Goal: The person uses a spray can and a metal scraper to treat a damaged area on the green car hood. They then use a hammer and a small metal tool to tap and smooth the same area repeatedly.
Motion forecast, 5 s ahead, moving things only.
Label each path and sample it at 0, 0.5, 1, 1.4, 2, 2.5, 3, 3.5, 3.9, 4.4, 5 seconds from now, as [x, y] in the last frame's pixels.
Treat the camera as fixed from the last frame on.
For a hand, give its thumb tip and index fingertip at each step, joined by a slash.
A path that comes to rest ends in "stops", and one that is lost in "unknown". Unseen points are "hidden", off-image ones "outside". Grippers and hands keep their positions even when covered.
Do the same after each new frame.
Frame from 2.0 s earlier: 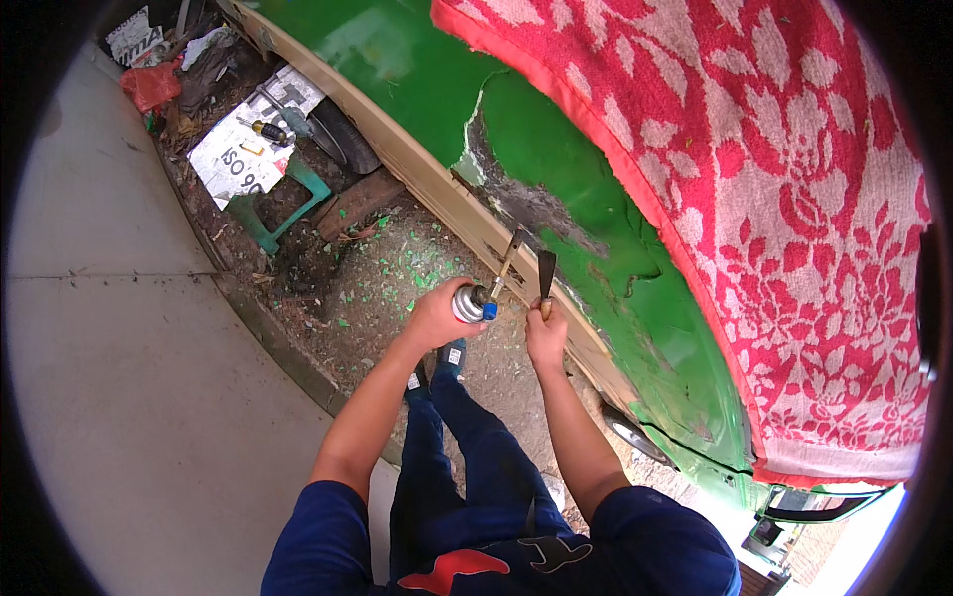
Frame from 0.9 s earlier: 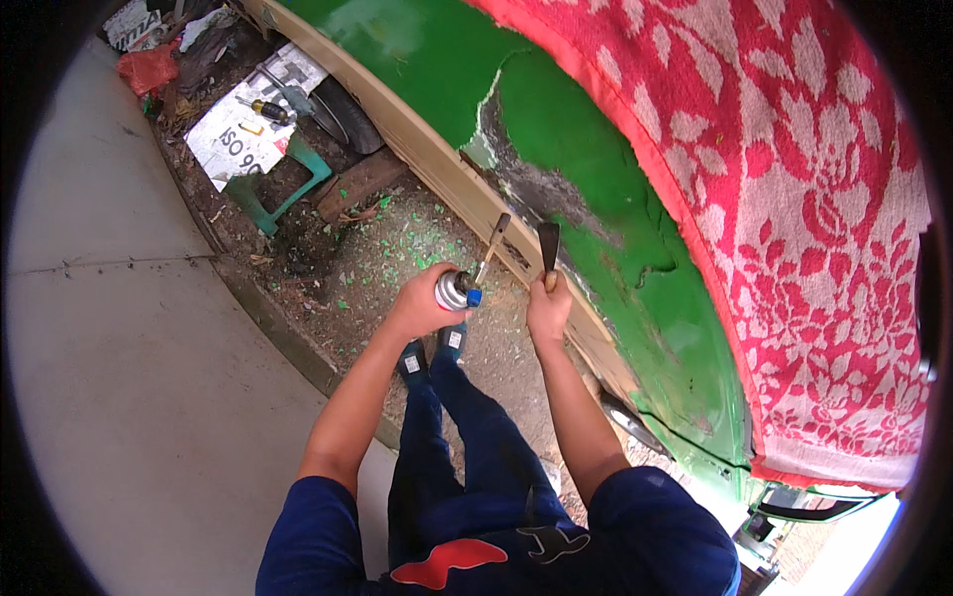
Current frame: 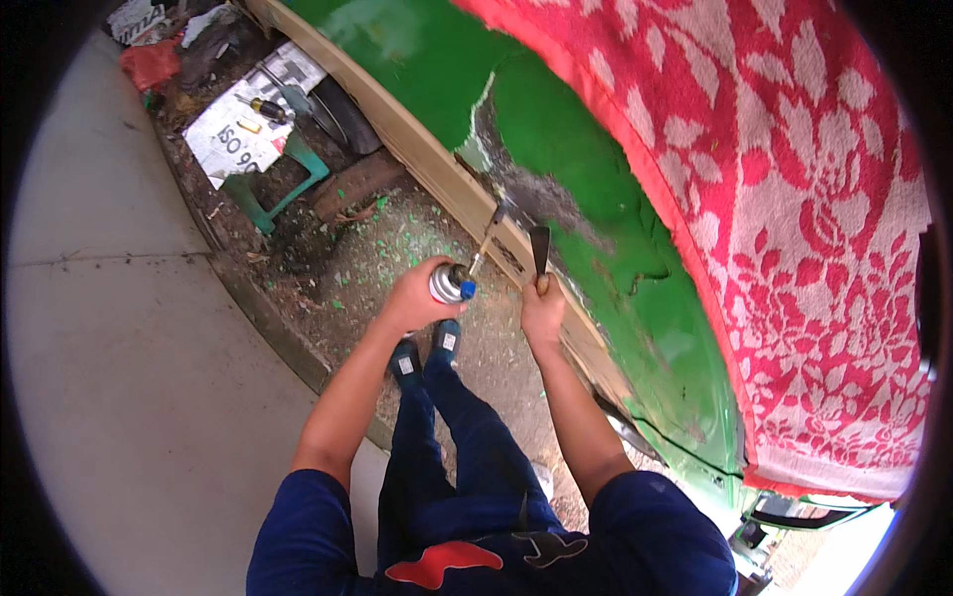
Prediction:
gas canister torch with blue knob: [450, 282] [461, 291] [473, 294] [475, 295] [468, 291] [464, 288] [441, 291] [433, 293] [435, 296] [439, 299] [436, 290]
metal scraper with wooden handle: [541, 259] [544, 262] [557, 279] [556, 279] [558, 278] [550, 264] [540, 243] [532, 229] [550, 262] [549, 267] [551, 254]
left hand: [463, 308]/[450, 262] [472, 319]/[463, 275] [484, 319]/[473, 275] [485, 320]/[474, 277] [481, 317]/[468, 273] [476, 314]/[463, 270] [456, 319]/[442, 274] [448, 320]/[435, 275] [448, 321]/[434, 277] [451, 323]/[438, 280] [451, 315]/[437, 272]
right hand: [531, 282]/[534, 284] [535, 288]/[537, 292] [545, 306]/[547, 308] [545, 303]/[547, 306] [547, 304]/[548, 307] [544, 292]/[547, 291] [535, 269]/[541, 268] [527, 262]/[532, 263] [538, 284]/[542, 286] [537, 288]/[540, 291] [541, 276]/[543, 279]

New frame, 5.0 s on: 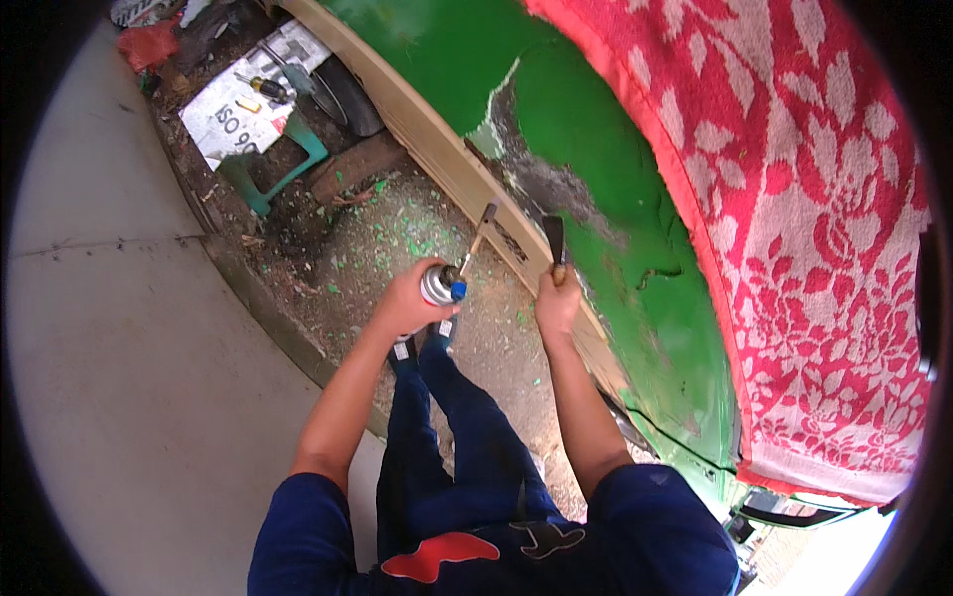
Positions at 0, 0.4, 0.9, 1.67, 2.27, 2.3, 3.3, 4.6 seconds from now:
gas canister torch with blue knob: [441, 283] [443, 292] [444, 294] [441, 292] [440, 283] [438, 278] [424, 257] [448, 263]
metal scraper with wooden handle: [557, 250] [554, 263] [550, 261] [538, 236] [531, 225] [529, 222] [528, 239] [528, 231]
left hand: [455, 309]/[442, 265] [456, 312]/[442, 268] [458, 321]/[445, 277] [453, 316]/[440, 271] [452, 310]/[438, 264] [453, 307]/[439, 262] [438, 282]/[420, 238] [458, 292]/[445, 246]
right hand: [547, 272]/[548, 275] [541, 285]/[542, 291] [541, 275]/[543, 280] [530, 253]/[532, 257] [529, 255]/[532, 258] [525, 245]/[526, 248] [515, 264]/[520, 267] [519, 251]/[518, 268]

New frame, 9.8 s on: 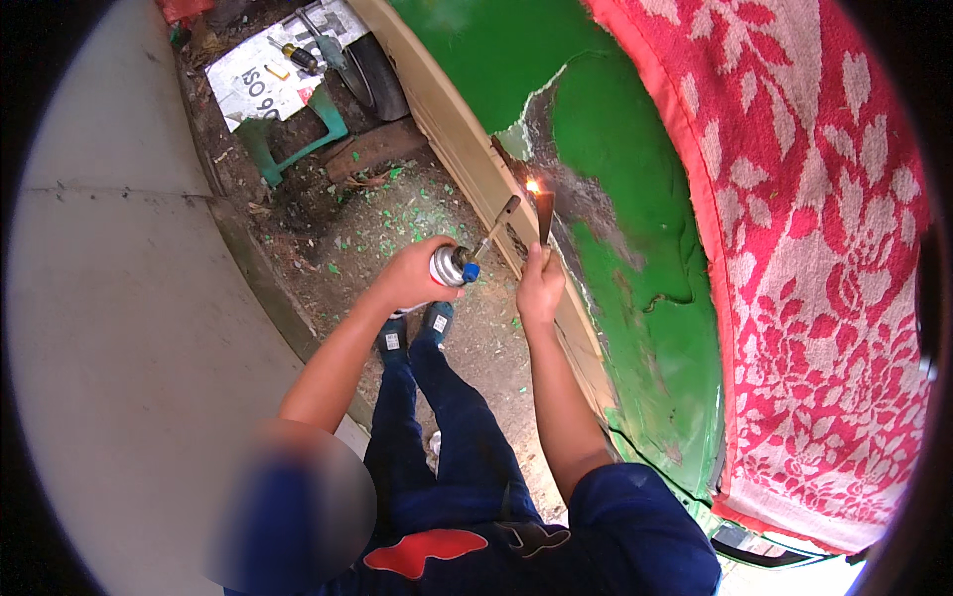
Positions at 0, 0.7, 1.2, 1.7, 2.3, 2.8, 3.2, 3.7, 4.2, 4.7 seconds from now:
gas canister torch with blue knob: [451, 265] [455, 264] [434, 268] [435, 274] [425, 264] [403, 266] [408, 264] [413, 267] [413, 279] [430, 266]
left hand: [459, 295]/[451, 248] [463, 289]/[457, 240] [445, 295]/[436, 248] [445, 302]/[438, 254] [436, 297]/[425, 246] [417, 295]/[402, 245] [424, 291]/[406, 243] [431, 294]/[410, 246] [429, 306]/[411, 258] [441, 298]/[426, 248]
right hand: [534, 252]/[531, 264] [545, 255]/[537, 272] [538, 257]/[540, 263] [538, 251]/[538, 261] [548, 243]/[552, 260] [547, 240]/[550, 254] [537, 234]/[546, 247] stops

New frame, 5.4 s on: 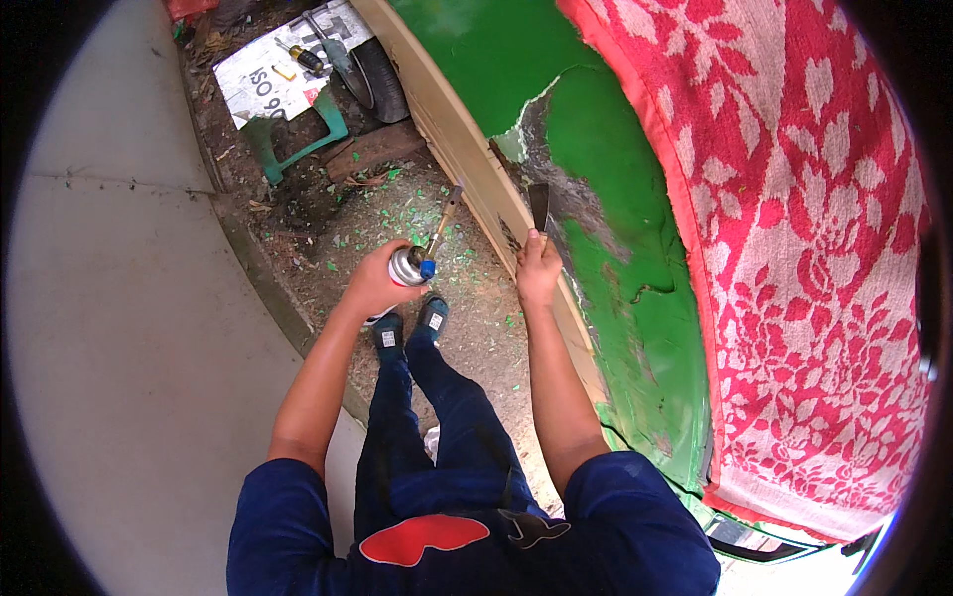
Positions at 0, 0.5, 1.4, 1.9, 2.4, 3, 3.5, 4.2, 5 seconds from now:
gas canister torch with blue knob: [410, 265] [403, 285] [371, 336] [369, 276] [291, 146] [254, 76] [237, 62] [233, 59] [217, 108]
metal scraper with wooden handle: [539, 215] [547, 238] [528, 277] [529, 225] [370, 81] [328, 34] outside [312, 8] [332, 35]
left hand: [425, 291]/[409, 246] [422, 311]/[401, 265] [402, 356]/[351, 307] [405, 305]/[341, 249] [310, 174]/[269, 123] [273, 93]/[237, 59] [257, 76]/[219, 49] [253, 67]/[213, 45] [245, 105]/[209, 97]
right hand: [532, 232]/[524, 248] [534, 260]/[528, 275] [525, 316]/[518, 326] [494, 269]/[500, 269] [324, 137]/[350, 136] [300, 49]/[299, 54] [262, 37]/[293, 19] [275, 24]/[277, 32] [311, 58]/[322, 65]

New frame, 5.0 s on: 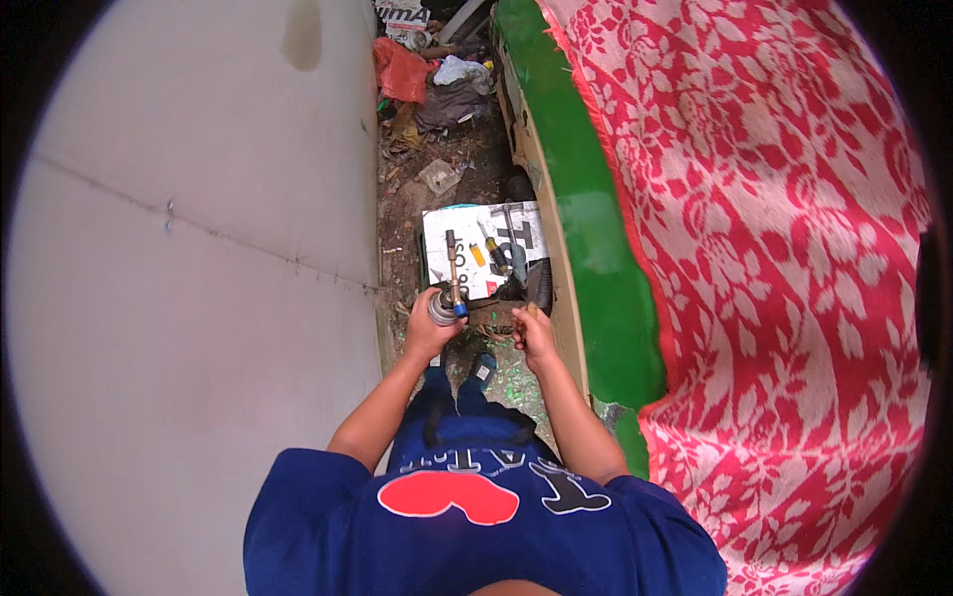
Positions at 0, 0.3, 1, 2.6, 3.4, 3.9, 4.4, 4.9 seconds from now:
gas canister torch with blue knob: [444, 307] [434, 273] [443, 245] [452, 247] stops
metal scraper with wooden handle: [532, 295] [517, 275] [477, 247] stops
yellow and black handled screwdriver: [493, 249] [493, 249] [493, 249] [500, 246] [500, 248] [503, 245] [509, 248] [517, 264]
left hand: [465, 321]/[438, 291] [454, 282]/[426, 259] [457, 255]/[435, 230] [461, 256]/[438, 239] [458, 264]/[433, 240] [458, 261]/[432, 238] [458, 260]/[433, 237] [456, 250]/[443, 233]
right hand: [515, 310]/[519, 316] [514, 295]/[511, 297] [480, 269]/[486, 258] [505, 263]/[512, 252] [504, 265]/[512, 253] [503, 257]/[517, 245] [502, 254]/[515, 254] [516, 274]/[520, 265]

